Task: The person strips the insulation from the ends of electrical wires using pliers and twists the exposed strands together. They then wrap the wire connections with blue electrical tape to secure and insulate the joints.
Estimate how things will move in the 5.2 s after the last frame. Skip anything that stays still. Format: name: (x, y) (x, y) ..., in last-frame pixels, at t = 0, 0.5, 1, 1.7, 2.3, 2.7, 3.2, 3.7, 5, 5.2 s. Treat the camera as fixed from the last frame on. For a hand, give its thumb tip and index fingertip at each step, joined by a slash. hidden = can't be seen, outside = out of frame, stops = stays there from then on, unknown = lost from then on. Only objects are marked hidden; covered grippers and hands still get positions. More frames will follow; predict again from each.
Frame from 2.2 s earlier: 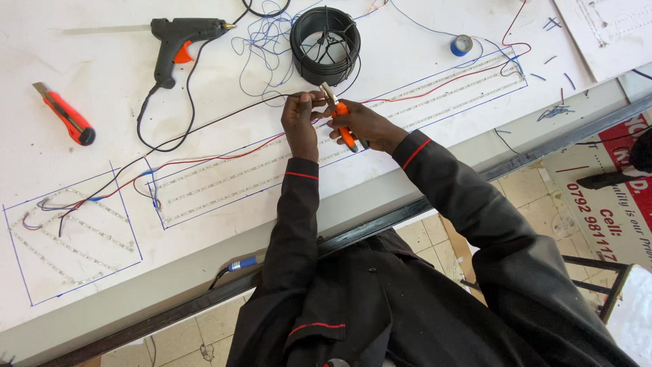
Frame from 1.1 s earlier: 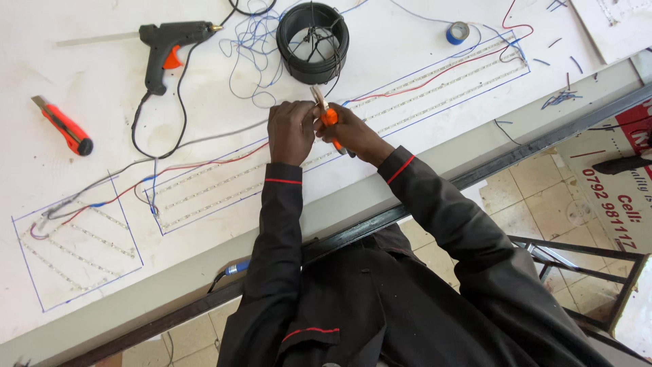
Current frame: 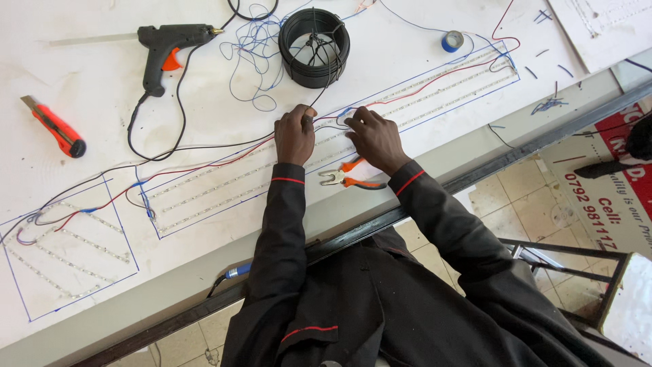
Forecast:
long black wire: (307, 110) (317, 107) (326, 113) (309, 99) (320, 98) (327, 103) (324, 103) (324, 97) (329, 102) (328, 103)
short blue wire lead: (337, 119) (342, 115) (344, 122) (319, 113) (331, 114) (339, 115) (339, 118) (337, 115) (337, 117) hidden
left hand: (306, 111)/(315, 113) (319, 112)/(325, 110) (332, 112)/(332, 117) (310, 96)/(317, 104) (319, 99)/(320, 101) (330, 109)/(330, 109) (331, 106)/(323, 110) (328, 105)/(328, 100) (328, 108)/(332, 105) (325, 107)/(331, 105)
right hand: (348, 133)/(347, 125) (362, 110)/(360, 114) (356, 121)/(354, 127) (323, 118)/(318, 111) (339, 101)/(331, 104) (325, 95)/(327, 96) (325, 94)/(313, 95) (322, 90)/(319, 94) (332, 74)/(334, 84) (328, 94)/(337, 94)

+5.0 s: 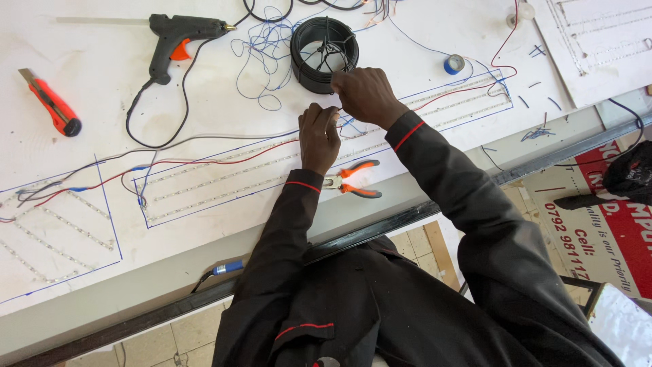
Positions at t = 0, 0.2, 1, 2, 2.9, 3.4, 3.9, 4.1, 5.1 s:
spool of black wire: (324, 54) (324, 54) (324, 54) (397, 55) (515, 19) stops
long black wire: (335, 109) (335, 109) (331, 112) (316, 127) (318, 117) (321, 108) (338, 106) (340, 109) (331, 105)
short blue wire lead: (341, 124) hidden hidden hidden (328, 130) (334, 128) (340, 126) (343, 127) (337, 123)
left hand: (335, 114)/(338, 112) (331, 113)/(337, 112) (334, 117)/(332, 113) (315, 130)/(319, 128) (319, 117)/(323, 118) (327, 117)/(322, 113) (334, 115)/(338, 110) (334, 113)/(338, 112) (329, 106)/(331, 111)
right hand: (341, 82)/(342, 93) (337, 100)/(345, 101) (333, 100)/(338, 105) (417, 44)/(407, 30) (357, 111)/(346, 108) (325, 102)/(325, 106) (340, 102)/(338, 107) (344, 109)/(337, 103) (341, 101)/(338, 100)

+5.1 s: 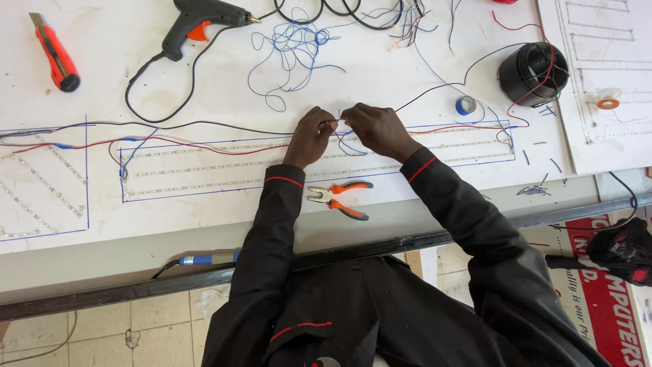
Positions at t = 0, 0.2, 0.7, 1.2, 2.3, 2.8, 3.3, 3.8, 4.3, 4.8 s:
right hand: (347, 119)/(344, 117) (344, 121)/(342, 123) (354, 131)/(343, 120) (337, 120)/(347, 133) (344, 123)/(342, 123) (349, 124)/(342, 113) (344, 123)/(340, 129) (345, 134)/(342, 138) (338, 127)/(345, 130) (348, 124)/(347, 134)

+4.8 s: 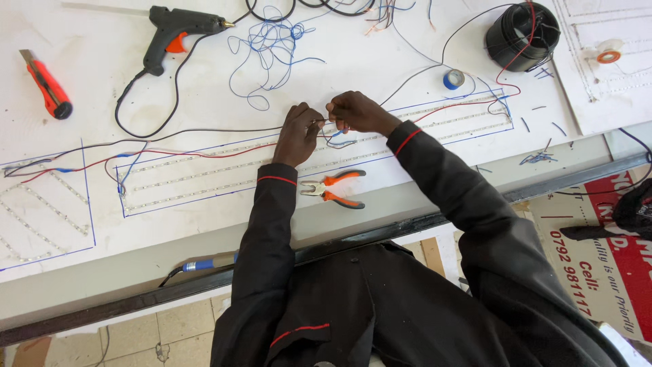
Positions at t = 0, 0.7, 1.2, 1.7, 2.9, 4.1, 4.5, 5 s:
orange-handled pliers: (332, 189) (332, 189) (332, 189) (404, 168) (520, 93) (544, 74) (496, 86) (484, 77)
long black wire: (325, 119) (321, 118) (318, 110) (318, 110) (318, 110) (354, 96) stops
short blue wire lead: (326, 134) (320, 120) stops
left hand: (321, 118)/(322, 124) (313, 116)/(312, 122) (319, 114)/(304, 108) (405, 162)/(407, 156) (494, 108)/(491, 98) (447, 61)/(444, 49) (449, 72)/(455, 67) (450, 77)/(456, 71)
right hand: (333, 114)/(333, 123) (393, 104)/(399, 105) (428, 96)/(428, 81) (433, 131)/(400, 165) (517, 101)/(499, 90) (532, 91)/(507, 80) (486, 95)/(476, 92) (480, 91)/(466, 87)

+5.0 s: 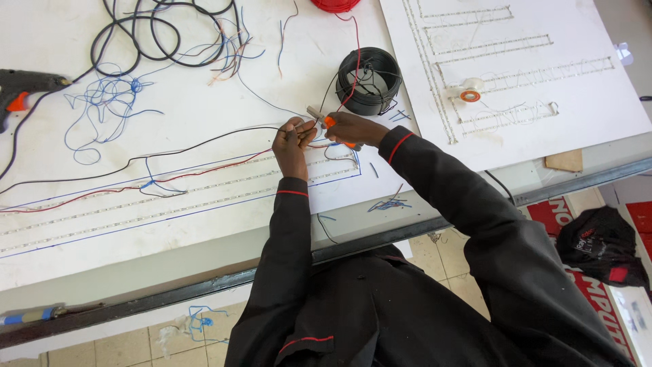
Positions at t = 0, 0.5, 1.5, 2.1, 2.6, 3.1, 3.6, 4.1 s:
orange-handled pliers: (329, 123) (322, 131) (325, 129) (321, 127) (323, 124) (337, 131) (375, 135) (376, 146)
short blue wire lead: (327, 136) (327, 136) (327, 136) (327, 136) (327, 136) (327, 136) (327, 136) (310, 123)
left hand: (289, 125)/(299, 119) (278, 119)/(289, 110) (283, 126)/(293, 123) (284, 119)/(292, 117) (277, 126)/(268, 133) (312, 122)/(315, 122) (305, 121)/(311, 118) (295, 115)/(298, 113)
right hand: (331, 136)/(325, 130) (323, 149)/(315, 139) (324, 148)/(315, 135) (319, 140)/(311, 121) (321, 143)/(313, 126) (336, 146)/(321, 127) (372, 146)/(374, 130) (317, 131)/(314, 120)

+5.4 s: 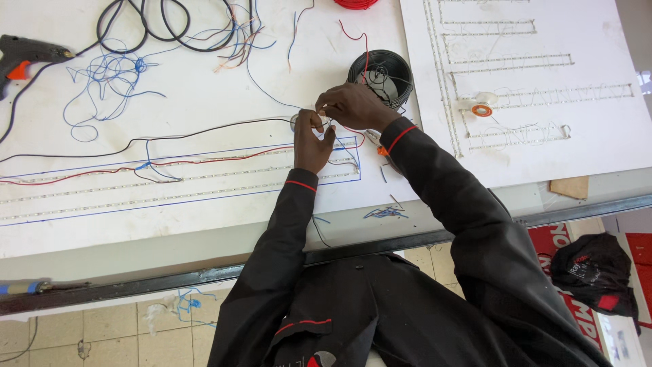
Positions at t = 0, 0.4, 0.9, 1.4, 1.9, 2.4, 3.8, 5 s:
short blue wire lead: (332, 131) (336, 140) (337, 144) (337, 145) (337, 142) (339, 145) stops
left hand: (331, 125)/(319, 123) (329, 128)/(327, 123) (323, 129)/(327, 127) (327, 131)/(330, 131) (326, 129)/(330, 128) (328, 129)/(330, 130) (325, 129)/(328, 125) (329, 133)/(335, 129)
right hand: (321, 108)/(312, 110) (326, 108)/(315, 110) (332, 128)/(337, 126) (331, 123)/(332, 128) (330, 117)/(324, 112) (329, 126)/(336, 126) (333, 124)/(320, 113) (333, 128)/(325, 128)

